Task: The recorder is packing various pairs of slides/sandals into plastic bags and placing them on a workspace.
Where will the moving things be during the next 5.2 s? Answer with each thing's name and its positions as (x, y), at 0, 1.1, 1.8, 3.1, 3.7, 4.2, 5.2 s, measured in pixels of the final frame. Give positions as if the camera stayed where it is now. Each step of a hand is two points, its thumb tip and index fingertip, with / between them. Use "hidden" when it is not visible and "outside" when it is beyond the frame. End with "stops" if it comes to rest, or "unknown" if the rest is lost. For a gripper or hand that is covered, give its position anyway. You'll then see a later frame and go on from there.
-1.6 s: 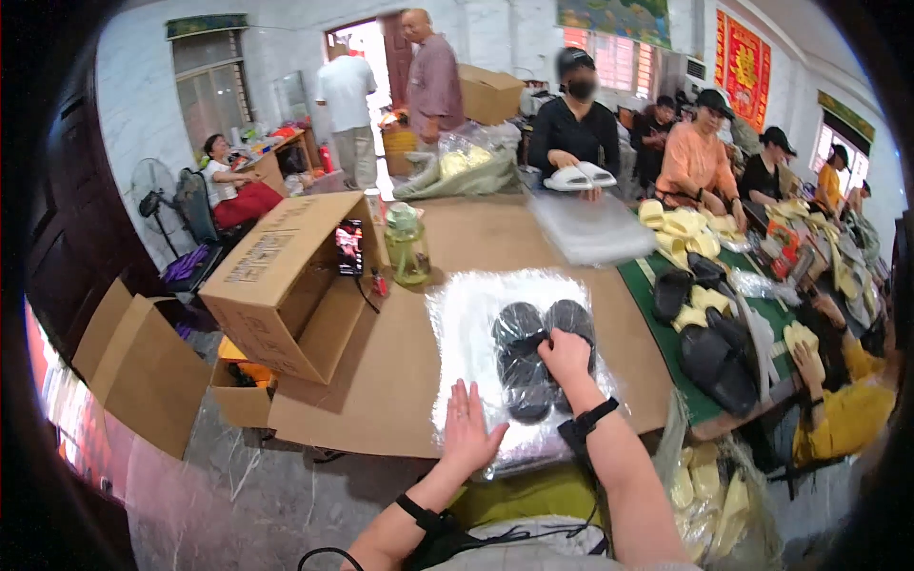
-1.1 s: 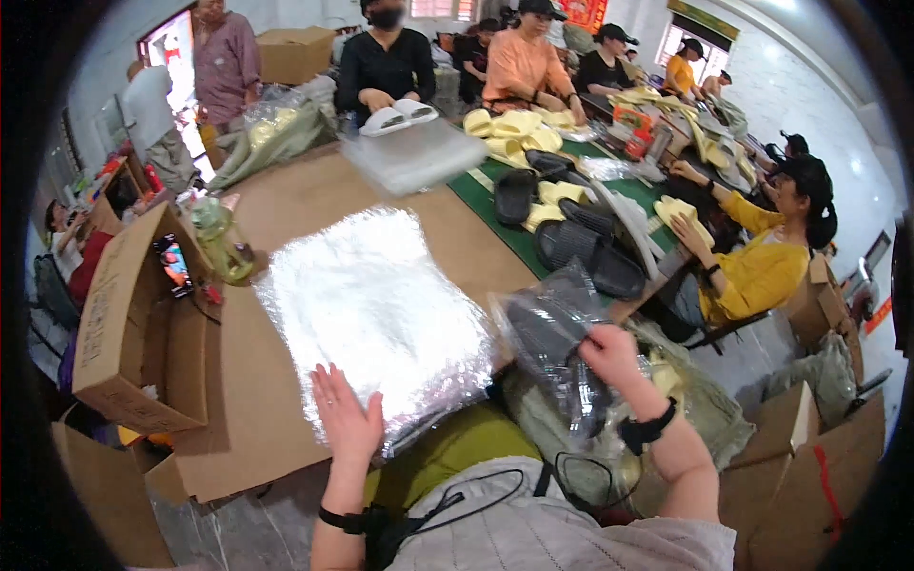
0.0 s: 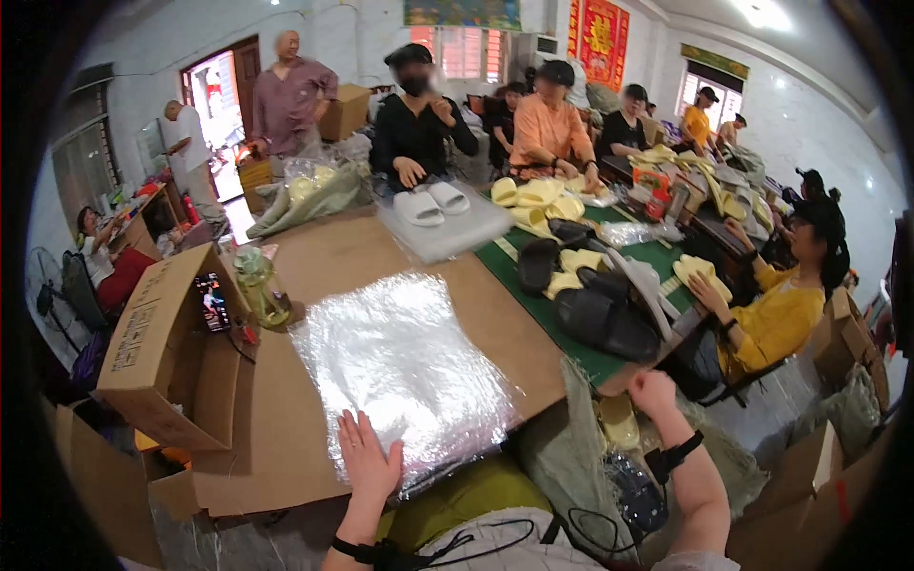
pair of black slides: (606, 315) (437, 386) (403, 420) (553, 409) (541, 427) (537, 429) (472, 443)
right hand: (628, 386)/(635, 386) (445, 378)/(459, 352) (407, 409)/(421, 399) (569, 396)/(566, 382) (564, 424)/(558, 407) (560, 428)/(553, 408) (472, 438)/(487, 429)

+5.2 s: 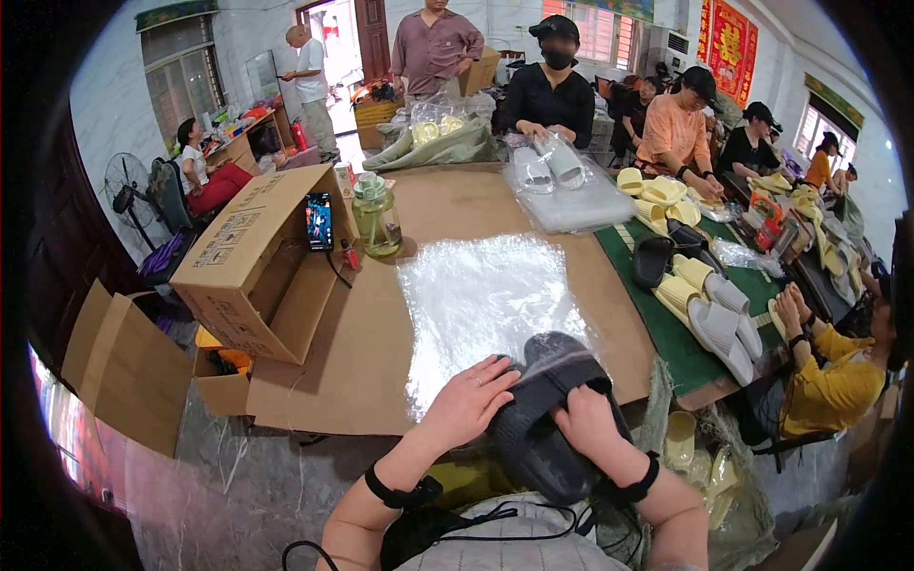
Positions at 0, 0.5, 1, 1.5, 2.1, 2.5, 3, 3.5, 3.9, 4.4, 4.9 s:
pair of black slides: (556, 414) (509, 329) (501, 310) (493, 318) (493, 318) (493, 318) (493, 318) (496, 316) (495, 325) stops
left hand: (508, 396)/(517, 375) (524, 410)/(536, 381) (491, 418)/(499, 382) (447, 412)/(469, 370) (408, 414)/(422, 374) (435, 381)/(436, 385) (431, 396)/(432, 399) (426, 382)/(433, 375) (422, 391)/(418, 364) (479, 403)/(456, 359) (480, 403)/(456, 360)
right hand: (551, 410)/(568, 406) (513, 327)/(525, 331) (489, 319)/(519, 296) (527, 369)/(521, 351) (527, 421)/(527, 410) (602, 365)/(598, 373) (575, 385)/(574, 385) (595, 351)/(588, 349) (583, 384)/(588, 372) (507, 430)/(511, 387) (523, 421)/(539, 370)

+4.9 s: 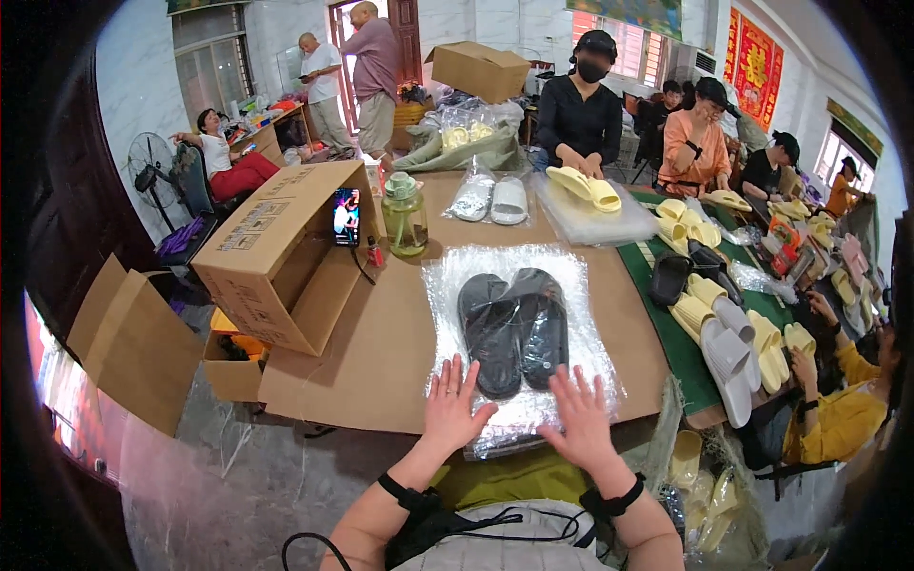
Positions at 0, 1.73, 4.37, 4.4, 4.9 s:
pair of light grey slides: (730, 360) (730, 360) (737, 344) stops
right hand: (536, 427)/(556, 378) (517, 312)/(528, 313) (738, 353)/(750, 341) (744, 349)/(754, 340) (746, 347)/(753, 341)

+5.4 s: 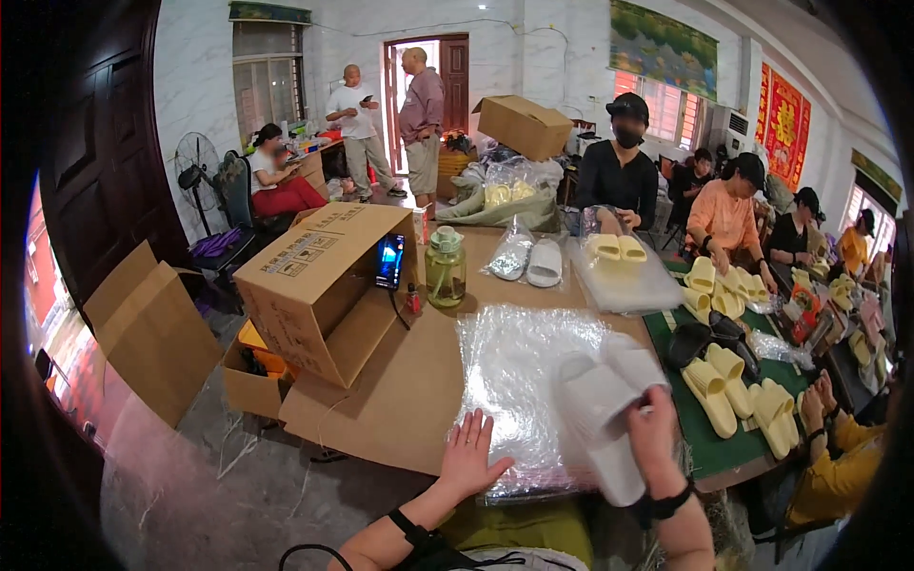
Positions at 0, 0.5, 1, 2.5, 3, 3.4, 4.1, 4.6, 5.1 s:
pair of light grey slides: (611, 411) (570, 411) (642, 442) (623, 474) (561, 516) (586, 501) (553, 457) (550, 379) (543, 389)
clear plastic bag: (531, 397) (531, 397) (536, 396) (534, 391) (542, 390) (538, 386) (539, 399) (551, 393) (538, 397)
left hand: (511, 459)/(487, 418) (510, 458)/(485, 417) (496, 465)/(495, 421) (514, 421)/(514, 417) (522, 427)/(524, 419) (547, 450)/(553, 434) (557, 463)/(572, 445) (553, 466)/(574, 449) (467, 444)/(463, 412)
right hand: (634, 406)/(639, 400) (567, 409)/(578, 405) (647, 437)/(656, 441) (627, 499)/(638, 474) (565, 538)/(571, 517) (586, 501)/(597, 493) (553, 464)/(561, 457) (540, 376)/(554, 377) (579, 462)/(583, 451)

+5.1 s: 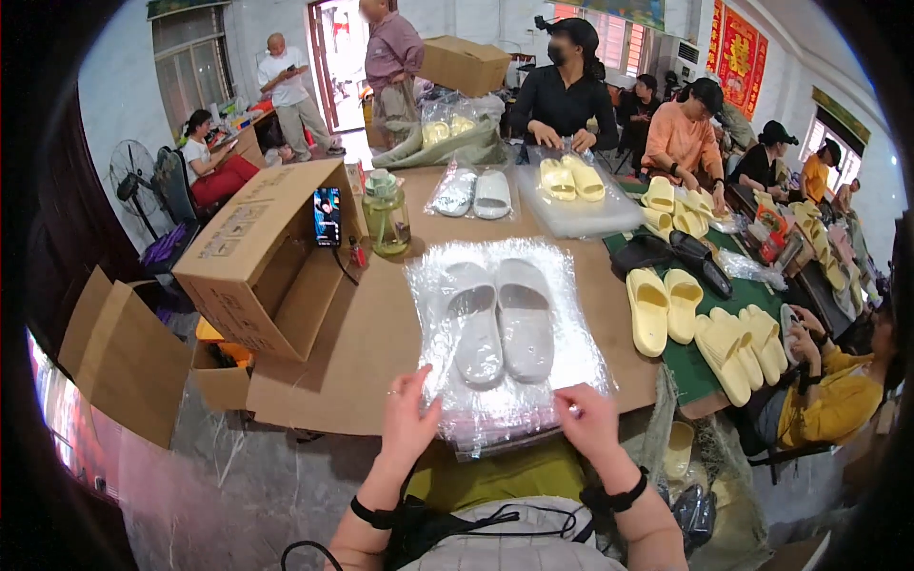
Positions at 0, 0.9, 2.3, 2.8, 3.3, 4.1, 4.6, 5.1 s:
left hand: (436, 400)/(425, 367) (424, 417)/(423, 402) (472, 415)/(480, 388) (485, 414)/(486, 381) stops
right hand: (556, 402)/(559, 390) (579, 409)/(571, 404) (581, 377)/(587, 385) (494, 425)/(496, 385) (568, 409)/(589, 372) (558, 412)/(575, 373) (494, 343)/(517, 329) (485, 321)/(507, 322)

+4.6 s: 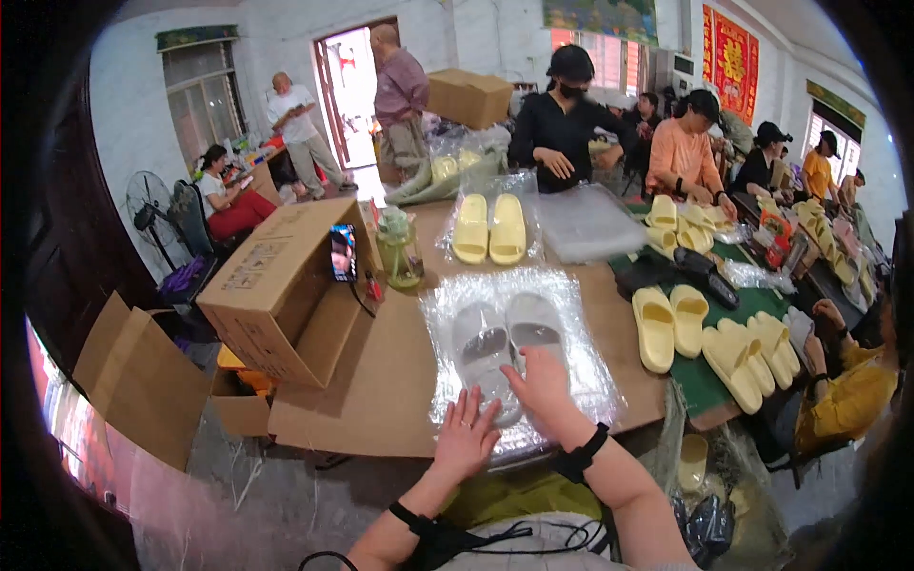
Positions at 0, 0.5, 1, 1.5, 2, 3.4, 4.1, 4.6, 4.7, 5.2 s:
pair of light grey slides: (510, 353) (508, 351) (513, 355) (570, 377) (743, 434) (694, 480) hidden hidden hidden hidden
clear plastic bag: (514, 358) (512, 357) (517, 359) (573, 385) (739, 449) (690, 485) hidden hidden hidden hidden
pair of pale yellow slides: (668, 325) (668, 325) (668, 325) (668, 325) (668, 325) (668, 325) (668, 325) (653, 340) (657, 339) (599, 321)
left hand: (498, 432)/(496, 401) (500, 434)/(495, 400) (502, 434)/(488, 397) (505, 436)/(481, 398) (491, 435)/(471, 395) unknown
right hand: (503, 367)/(525, 354) (495, 348)/(516, 348) (513, 342)/(524, 344) (577, 368)/(588, 372) (763, 430)/(768, 438) (689, 459)/(700, 456) (656, 329)/(676, 316) (667, 330)/(670, 328) (669, 327)/(671, 321) (604, 307)/(564, 311)

